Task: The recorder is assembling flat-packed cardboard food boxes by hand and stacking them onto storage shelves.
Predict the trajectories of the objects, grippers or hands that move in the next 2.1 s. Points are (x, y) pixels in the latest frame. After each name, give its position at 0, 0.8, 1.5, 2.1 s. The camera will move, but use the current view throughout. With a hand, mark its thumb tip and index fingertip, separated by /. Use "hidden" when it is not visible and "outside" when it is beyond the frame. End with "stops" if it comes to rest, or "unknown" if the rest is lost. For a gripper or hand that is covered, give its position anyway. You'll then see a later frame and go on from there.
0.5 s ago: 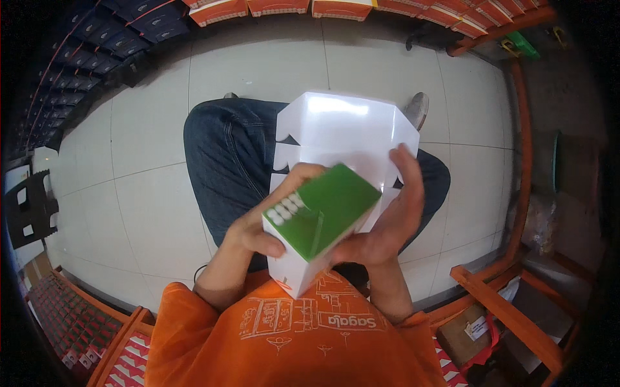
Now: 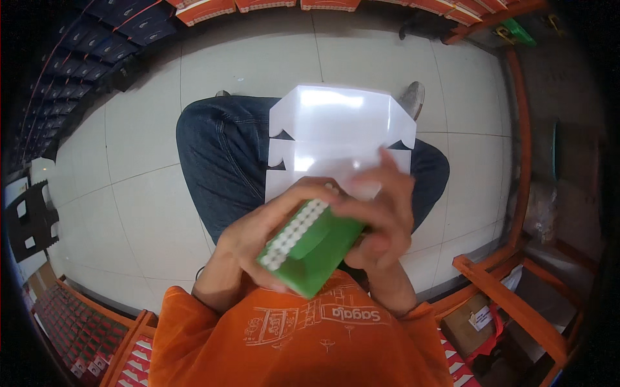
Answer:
white food box with yellow lettering and green end: (308, 246) (286, 101) outside outside
left hand: (296, 291)/(330, 193) (192, 121)/(190, 93) outside outside
right hand: (366, 254)/(340, 193) (331, 140)/(343, 103) (356, 116)/(364, 107) (349, 173)/(353, 170)

